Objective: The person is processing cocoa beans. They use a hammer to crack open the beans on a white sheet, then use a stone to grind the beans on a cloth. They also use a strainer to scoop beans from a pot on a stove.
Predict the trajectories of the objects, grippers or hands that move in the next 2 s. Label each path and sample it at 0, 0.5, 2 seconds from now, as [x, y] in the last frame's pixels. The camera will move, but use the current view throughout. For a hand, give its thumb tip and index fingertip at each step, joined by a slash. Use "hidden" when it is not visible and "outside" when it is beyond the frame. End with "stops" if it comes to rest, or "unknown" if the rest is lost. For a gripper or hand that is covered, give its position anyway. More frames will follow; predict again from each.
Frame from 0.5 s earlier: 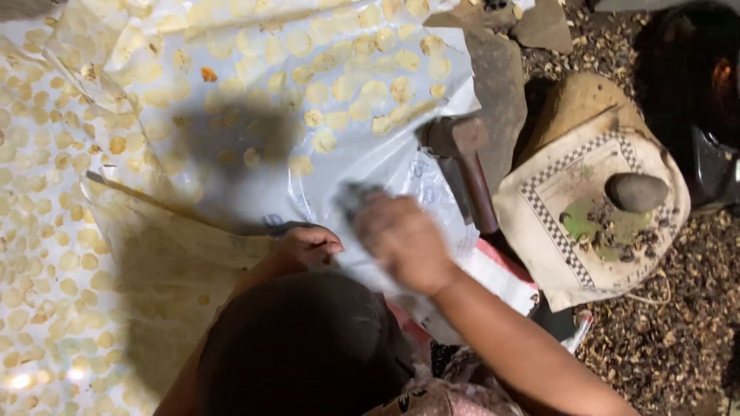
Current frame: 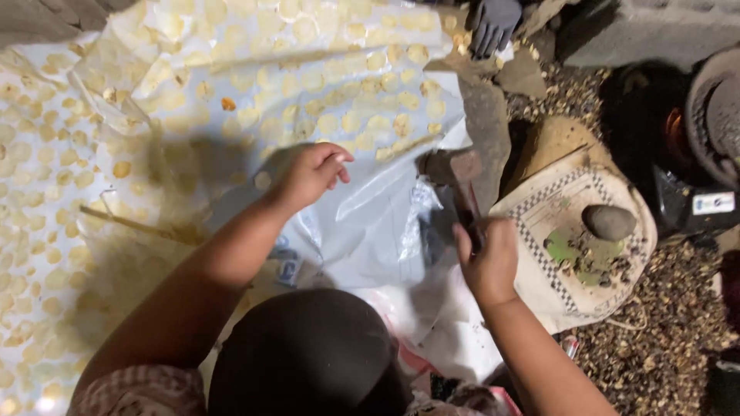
metal hammer: [464, 185] [470, 226] [518, 136]
white plastic sheet with blue print: [358, 220] [392, 230] [404, 232]
left hand: [341, 156]/[348, 159] [412, 175]/[410, 166] [396, 177]/[398, 171]
right hand: [447, 236]/[468, 230] [448, 242]/[473, 248] [494, 180]/[502, 179]

